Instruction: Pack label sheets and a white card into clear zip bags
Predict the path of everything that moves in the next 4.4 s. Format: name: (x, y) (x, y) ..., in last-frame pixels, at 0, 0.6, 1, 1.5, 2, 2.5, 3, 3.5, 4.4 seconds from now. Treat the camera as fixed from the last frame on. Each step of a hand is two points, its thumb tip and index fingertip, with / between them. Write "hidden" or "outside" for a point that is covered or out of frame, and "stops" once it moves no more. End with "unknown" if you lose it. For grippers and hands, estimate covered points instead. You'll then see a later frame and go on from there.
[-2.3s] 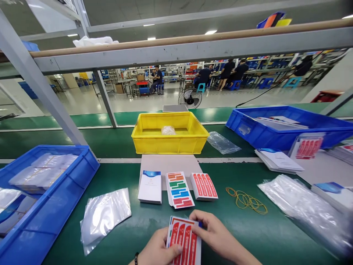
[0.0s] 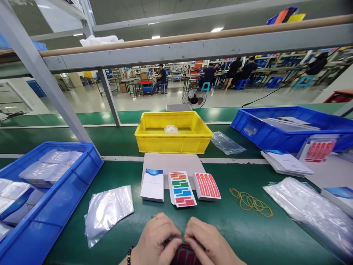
clear zip bag with label sheets and card: (185, 255) (182, 236) (179, 233) stops
clear zip bag: hidden (109, 208) (110, 227) (147, 241) (154, 237) (154, 232) (151, 233) (157, 242) hidden
white card with blue band: (153, 183) (153, 183) (153, 183) (153, 183) (153, 183) (153, 183) (151, 184) (151, 217) (163, 229)
multicolored label sheet: (181, 188) (181, 188) (181, 188) (181, 188) (181, 188) (181, 188) (181, 188) (181, 188) (161, 229)
left hand: (178, 238)/(182, 238) (116, 210)/(111, 220) (124, 217)/(123, 230) (152, 216)/(153, 232) (159, 227)/(153, 241) (150, 216)/(153, 220) (147, 225)/(145, 235) (146, 207)/(155, 212) (161, 214)/(166, 220)
right hand: (190, 235)/(189, 247) (190, 209)/(186, 210) (169, 224)/(167, 228) (161, 236)/(151, 221) (162, 222)/(163, 233) (165, 223)/(158, 227) (157, 198)/(152, 192) (166, 217)/(160, 212) (199, 199)/(196, 193)

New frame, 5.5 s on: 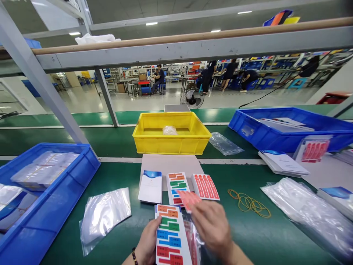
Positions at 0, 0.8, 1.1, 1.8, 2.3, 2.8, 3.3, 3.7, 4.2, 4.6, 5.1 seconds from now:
clear zip bag: hidden hidden hidden (181, 230) (178, 234) (175, 244) (179, 257) (183, 255) (183, 242) (181, 237) (181, 237)
red label sheet: (189, 200) (172, 239) (174, 241) (182, 205) (176, 229) (176, 245) (179, 260) (182, 259) (182, 248) (182, 244) (182, 244)
clear zip bag: hidden hidden hidden hidden hidden hidden hidden (106, 215) (106, 212) (106, 233) (145, 241)
left hand: (164, 213)/(170, 222) (170, 228)/(177, 231) (174, 233)/(180, 236) (170, 241)/(177, 246) (166, 233)/(174, 235) (168, 238)/(175, 239) (168, 237)/(169, 247) (173, 237)/(176, 229) (116, 213)/(110, 222) (126, 221)/(122, 234) (151, 221)/(149, 237)
right hand: (195, 213)/(188, 208) (185, 215)/(182, 216) (185, 215)/(186, 222) (203, 190)/(200, 190) (190, 213)/(182, 206) (187, 237)/(177, 242) (187, 238)/(188, 252) (185, 229)/(187, 241) (187, 211)/(183, 212) (165, 227)/(165, 235) (157, 238)/(148, 226)

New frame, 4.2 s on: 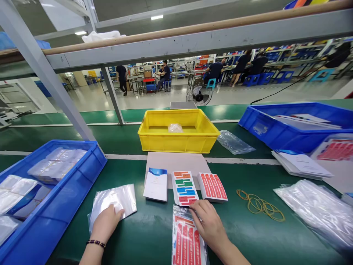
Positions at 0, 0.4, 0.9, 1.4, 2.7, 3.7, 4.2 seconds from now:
clear zip bag: (113, 206) (113, 225) (150, 236) (154, 236) (150, 235) (163, 239) (171, 241)
white card with blue band: (156, 183) (156, 183) (156, 183) (156, 183) (151, 199) (162, 228) (150, 230)
multicolored label sheet: (185, 188) (185, 188) (185, 188) (185, 188) (185, 188) (180, 198) (186, 188)
left hand: (123, 207)/(117, 215) (132, 216)/(128, 228) (157, 217)/(155, 232) (163, 226)/(158, 239) (135, 199)/(152, 214) (157, 210)/(166, 216) (150, 224)/(158, 220)
right hand: (193, 209)/(189, 210) (171, 223)/(170, 231) (162, 234)/(154, 221) (167, 220)/(168, 233) (156, 215)/(155, 219) (189, 214)/(179, 205) (189, 205)/(187, 199)

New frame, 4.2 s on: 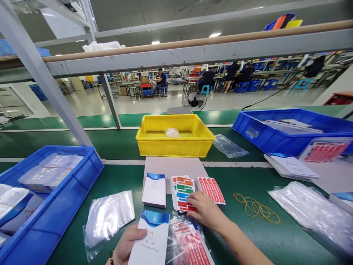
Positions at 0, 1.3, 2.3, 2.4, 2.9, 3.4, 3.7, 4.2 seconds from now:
white card with blue band: (150, 239) (169, 240) hidden hidden hidden hidden hidden hidden
multicolored label sheet: (184, 194) (166, 238) (172, 238) stops
left hand: (150, 232)/(158, 228) (165, 220)/(173, 225) (164, 215)/(174, 221) (163, 215)/(173, 221) (164, 217)/(173, 225) stops
right hand: (188, 211)/(186, 204) (206, 191)/(213, 196) (207, 204)/(201, 199) (208, 198)/(205, 193) (213, 188)/(216, 189) (214, 188)/(221, 196) (219, 191)/(226, 204) (211, 202)/(211, 201)

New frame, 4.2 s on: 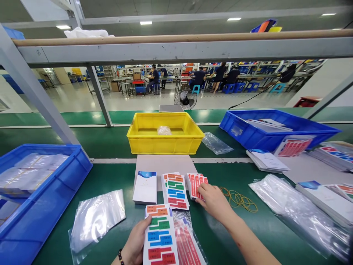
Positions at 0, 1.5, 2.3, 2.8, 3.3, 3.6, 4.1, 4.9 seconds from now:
white card with blue band: hidden hidden hidden hidden (154, 259) (161, 263) hidden hidden
multicolored label sheet: (160, 236) (159, 236) (158, 235) (160, 234) (155, 227) (158, 231) (161, 243) (170, 202)
red label sheet: (197, 185) (198, 185) (209, 171) (180, 203) (156, 231) (158, 236) (162, 251) (168, 209)
left hand: (154, 214)/(163, 222) (155, 216)/(163, 221) (153, 215)/(161, 221) (155, 212)/(163, 218) (156, 219)/(162, 220) (158, 225)/(163, 223) (162, 237)/(166, 231) (151, 231)/(158, 234)
right hand: (199, 197)/(199, 196) (206, 187)/(203, 188) (215, 190)/(208, 189) (193, 222)/(187, 217) (163, 244)/(158, 245) (166, 228)/(162, 214) (166, 231)/(164, 225) (184, 193)/(181, 194)

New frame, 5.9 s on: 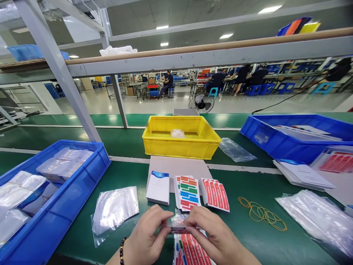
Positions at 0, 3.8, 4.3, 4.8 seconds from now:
clear zip bag: (115, 211) hidden (159, 223) (155, 226)

